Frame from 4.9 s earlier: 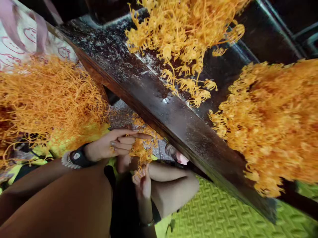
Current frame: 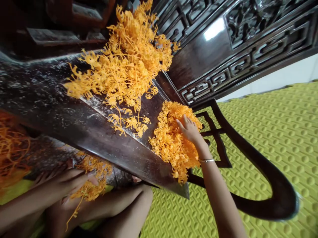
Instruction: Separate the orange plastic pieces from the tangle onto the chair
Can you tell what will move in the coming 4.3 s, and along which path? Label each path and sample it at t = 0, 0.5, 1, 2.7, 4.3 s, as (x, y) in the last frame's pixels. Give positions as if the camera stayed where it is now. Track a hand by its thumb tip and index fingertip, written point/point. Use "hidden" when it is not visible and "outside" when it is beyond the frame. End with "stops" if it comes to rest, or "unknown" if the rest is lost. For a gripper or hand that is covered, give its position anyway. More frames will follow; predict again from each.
orange plastic branching sprigs: hidden hidden hidden (74, 178) (33, 185)
right hand: (176, 118)/(182, 114) (186, 118)/(188, 114) (205, 133)/(198, 121) (88, 178)/(88, 180) (14, 231)/(20, 220)

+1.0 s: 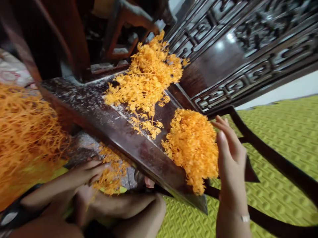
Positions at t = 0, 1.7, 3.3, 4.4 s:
orange plastic branching sprigs: hidden (99, 170) (72, 171) hidden
right hand: (215, 136)/(208, 126) (109, 172)/(109, 174) (60, 201)/(64, 194) (95, 200)/(93, 195)

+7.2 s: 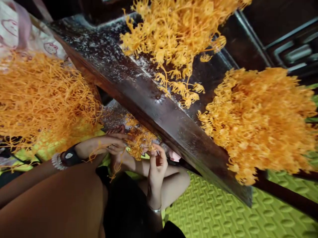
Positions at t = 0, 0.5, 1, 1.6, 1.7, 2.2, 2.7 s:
orange plastic branching sprigs: (135, 144) (131, 142) (131, 143) (126, 147) (121, 156) (124, 175) (129, 150)
right hand: (152, 150)/(152, 145) (144, 144)/(140, 141) (137, 139)/(133, 145) (133, 148)/(129, 161) (121, 164)/(123, 178) (132, 190)/(127, 206) (141, 181)/(135, 180)

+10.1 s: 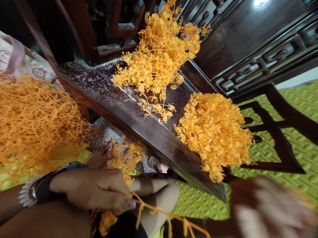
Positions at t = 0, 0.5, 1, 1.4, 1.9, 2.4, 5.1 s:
orange plastic branching sprigs: (138, 151) (138, 157) (133, 153) (130, 151) (132, 153) (134, 161) hidden
small orange plastic floret: (235, 132) (274, 132) hidden hidden hidden hidden hidden

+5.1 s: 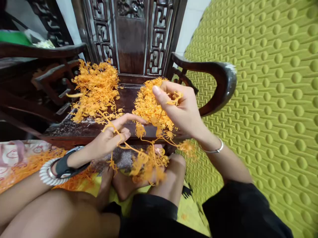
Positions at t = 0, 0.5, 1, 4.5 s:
orange plastic branching sprigs: (142, 153) (122, 144) (116, 135) (102, 158)
left hand: (134, 132)/(144, 122) (110, 129)/(119, 128) (114, 121)/(120, 127) (95, 153)/(85, 171)
right hand: (153, 88)/(164, 106) (132, 163)/(133, 161) (130, 146)/(131, 143) (135, 148)/(129, 149)

